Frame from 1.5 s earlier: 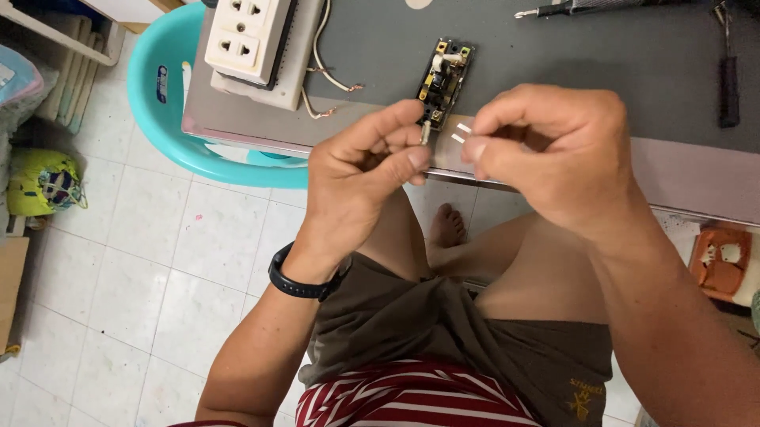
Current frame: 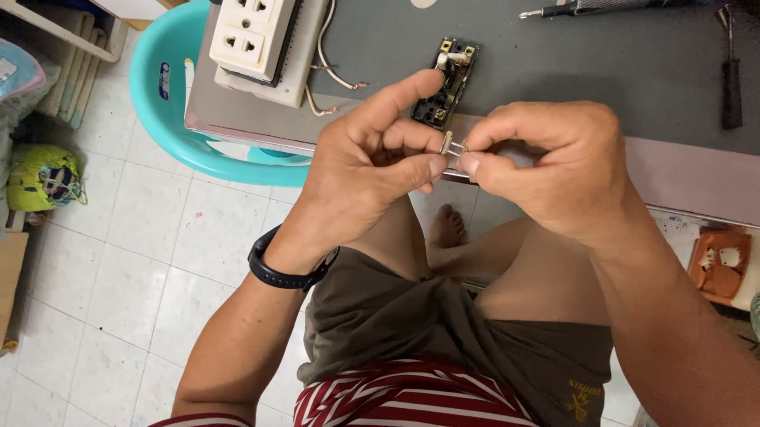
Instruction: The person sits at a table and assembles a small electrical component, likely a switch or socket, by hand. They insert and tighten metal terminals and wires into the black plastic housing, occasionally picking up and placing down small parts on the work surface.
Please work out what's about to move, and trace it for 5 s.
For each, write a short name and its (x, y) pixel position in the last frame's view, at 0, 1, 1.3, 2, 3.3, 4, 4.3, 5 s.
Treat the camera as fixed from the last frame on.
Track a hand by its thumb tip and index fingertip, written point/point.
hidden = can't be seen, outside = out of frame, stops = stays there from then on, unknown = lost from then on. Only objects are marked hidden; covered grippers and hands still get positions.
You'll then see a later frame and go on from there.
two-pronged metal clip: (457, 149) (441, 160) (448, 153) (446, 155) (467, 95) (456, 85) (456, 77) (464, 80)
small flat metal contact plate: (446, 142) (443, 154) (448, 146) (443, 164) hidden hidden hidden hidden
left hand: (444, 163)/(437, 77) (442, 174)/(457, 95) (442, 168)/(456, 142) (430, 178)/(467, 146) (409, 141)/(405, 75) (453, 118)/(418, 72) (444, 113)/(427, 78) (441, 115)/(431, 77)
right hand: (462, 156)/(472, 161) (464, 154)/(462, 178) (472, 144)/(470, 174) (472, 159)/(465, 175) (487, 99)/(477, 108) (476, 87)/(470, 96) (480, 79)/(467, 88) (480, 84)/(473, 92)

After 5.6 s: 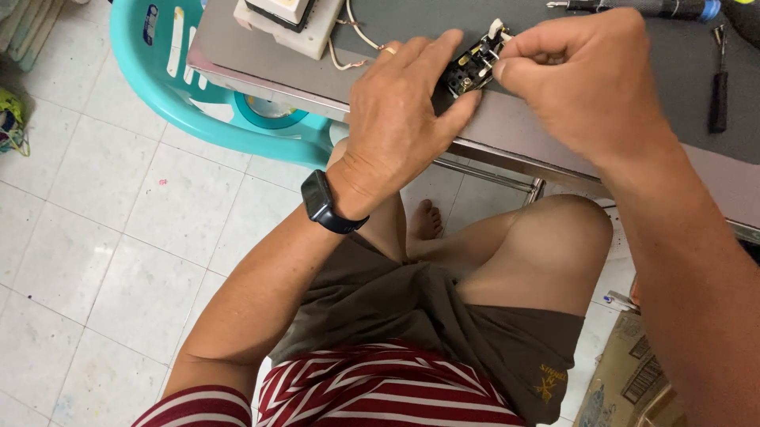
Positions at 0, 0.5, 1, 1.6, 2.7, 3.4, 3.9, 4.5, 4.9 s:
black switch housing with brass terminals: (476, 62) (474, 59) (483, 51) (479, 60) (483, 65) (501, 65) stops
two-pronged metal clip: (490, 59) (490, 49) (493, 51) (495, 53) (498, 68) (497, 104) (502, 100) (476, 97) (472, 105)
left hand: (472, 93)/(455, 34) (475, 89)/(462, 37) (471, 74)/(471, 33) (478, 87)/(468, 14) (479, 98)/(463, 33) (491, 117)/(490, 108) (475, 94)/(475, 95) (443, 98)/(453, 114) (454, 102)/(459, 124)
right hand: (510, 62)/(499, 64) (511, 58)/(526, 55) unknown

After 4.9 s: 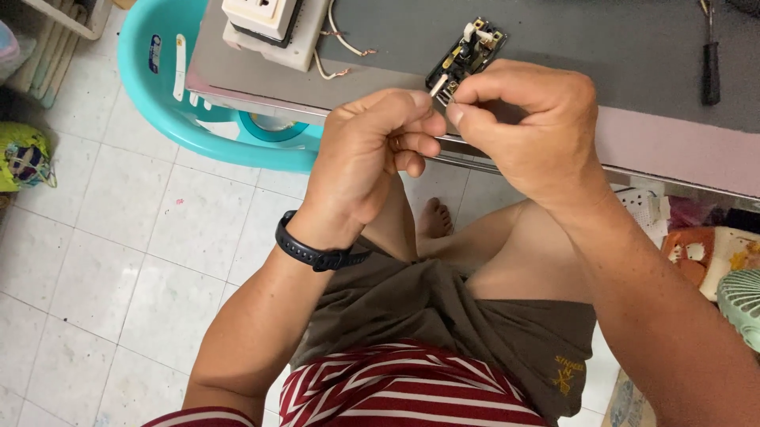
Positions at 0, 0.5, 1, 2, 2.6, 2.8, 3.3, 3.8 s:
black switch housing with brass terminals: (464, 61) (464, 61) (464, 61) (451, 60) (439, 54) (435, 47) (433, 29) (447, 39)
two-pronged metal clip: (444, 100) (445, 104) (460, 102) (462, 76) (455, 74) (453, 64) (459, 63) (465, 58)
small flat metal contact plate: (438, 85) (448, 96) (457, 98) hidden hidden hidden hidden hidden
left hand: (425, 99)/(432, 119) (435, 119)/(440, 132) (453, 108)/(455, 128) (448, 89)/(444, 58) (443, 81)/(439, 64) (440, 68)/(443, 66) (440, 58)/(442, 55) (458, 75)/(447, 40)
right hand: (458, 103)/(458, 118) (463, 105)/(453, 119) (483, 104)/(480, 127) (492, 62)/(492, 97) (473, 66)/(469, 87) (470, 58)/(473, 91) (478, 56)/(467, 75) (484, 53)/(477, 74)

